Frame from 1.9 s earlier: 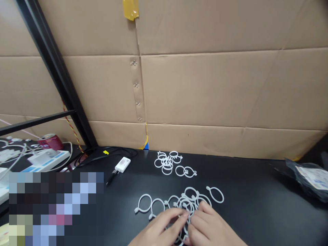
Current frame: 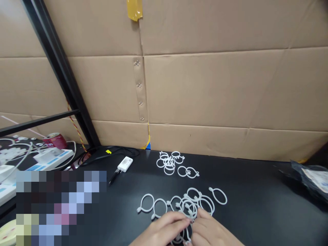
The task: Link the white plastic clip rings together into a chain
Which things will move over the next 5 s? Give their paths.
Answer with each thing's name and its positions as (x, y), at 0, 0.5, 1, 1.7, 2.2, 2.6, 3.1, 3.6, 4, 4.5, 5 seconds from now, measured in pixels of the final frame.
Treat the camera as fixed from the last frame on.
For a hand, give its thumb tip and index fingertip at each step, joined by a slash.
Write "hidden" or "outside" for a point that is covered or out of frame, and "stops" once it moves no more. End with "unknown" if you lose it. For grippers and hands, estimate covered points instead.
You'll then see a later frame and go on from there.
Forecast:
white plastic clip ring: (188, 234) (185, 229) (182, 228) (175, 221) (173, 224) (172, 224) (175, 224) (178, 224) (173, 218) (174, 220) (175, 224)
white plastic clip ring: (191, 173) (191, 173) (191, 173) (191, 173) (191, 173) (192, 174) (192, 213) (186, 220) (182, 218) (183, 220) (182, 222)
left hand: (176, 245)/(194, 224) (177, 235)/(186, 208) (177, 236)/(184, 215) (173, 225)/(178, 207) (182, 234)/(181, 207) (177, 232)/(179, 203) (179, 227)/(178, 194) (174, 224)/(180, 204) (177, 225)/(178, 196) (182, 232)/(178, 200) (184, 243)/(181, 204)

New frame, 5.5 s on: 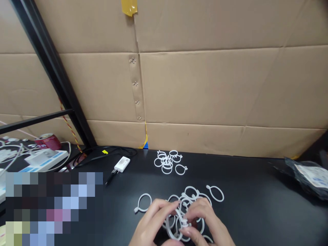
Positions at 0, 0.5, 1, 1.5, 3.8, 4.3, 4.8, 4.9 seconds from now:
white plastic clip ring: (173, 228) (174, 234) (173, 232) (172, 230) (173, 234) (172, 235) (167, 217) (168, 218)
white plastic clip ring: (180, 223) (182, 228) (181, 227) (180, 227) (181, 232) (180, 233) (177, 223) (178, 223)
left hand: (181, 245)/(179, 206) outside/(183, 212) (182, 243)/(183, 217) (182, 245)/(182, 213) outside/(186, 216) outside/(187, 219) (167, 222)/(178, 203) (167, 223)/(179, 209)
right hand: (185, 226)/(187, 224) (188, 231)/(190, 230) (185, 227)/(186, 224) (188, 226)/(184, 223) unknown

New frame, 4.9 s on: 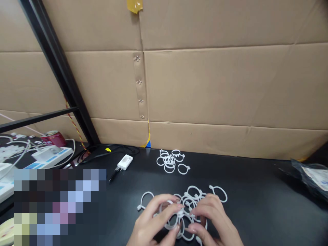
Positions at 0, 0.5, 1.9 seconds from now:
white plastic clip ring: (182, 223) (179, 220) (178, 216)
left hand: (170, 222)/(183, 208) (176, 226)/(180, 207) (178, 225)/(181, 204)
right hand: (191, 223)/(194, 217) (192, 206)/(191, 209) (209, 209)/(208, 191)

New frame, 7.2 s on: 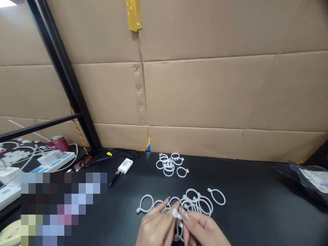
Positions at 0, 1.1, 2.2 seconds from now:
white plastic clip ring: (182, 172) (183, 176) (181, 215)
left hand: (176, 218)/(186, 207) (164, 207)/(172, 192) (171, 219)/(180, 209)
right hand: (183, 205)/(187, 235) (182, 175)/(189, 181) (185, 204)/(187, 213)

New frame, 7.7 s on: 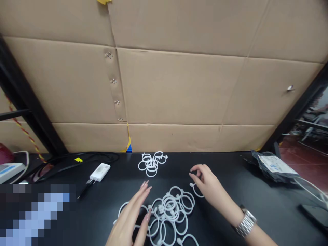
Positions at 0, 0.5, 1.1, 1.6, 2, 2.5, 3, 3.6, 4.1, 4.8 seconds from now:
white plastic clip ring: (162, 159) (162, 160) (163, 193) (156, 242) (165, 225) (154, 233) (147, 232) (146, 225) (146, 229) (150, 229)
left hand: (145, 213)/(150, 189) (143, 212)/(151, 189) (148, 215)/(152, 191) (156, 228)/(166, 211) (144, 223)/(157, 201) (148, 225)/(157, 205) (145, 222)/(153, 197) (147, 218)/(152, 194) (146, 219)/(152, 196) (150, 223)/(159, 212)
right hand: (191, 175)/(190, 174) (161, 160)/(161, 156) (169, 182)/(173, 191) (159, 244)/(164, 242) (168, 206)/(171, 222) (162, 213)/(164, 224) (166, 202)/(168, 223) (193, 196)/(155, 220) (173, 212)/(158, 214) (158, 238)/outside

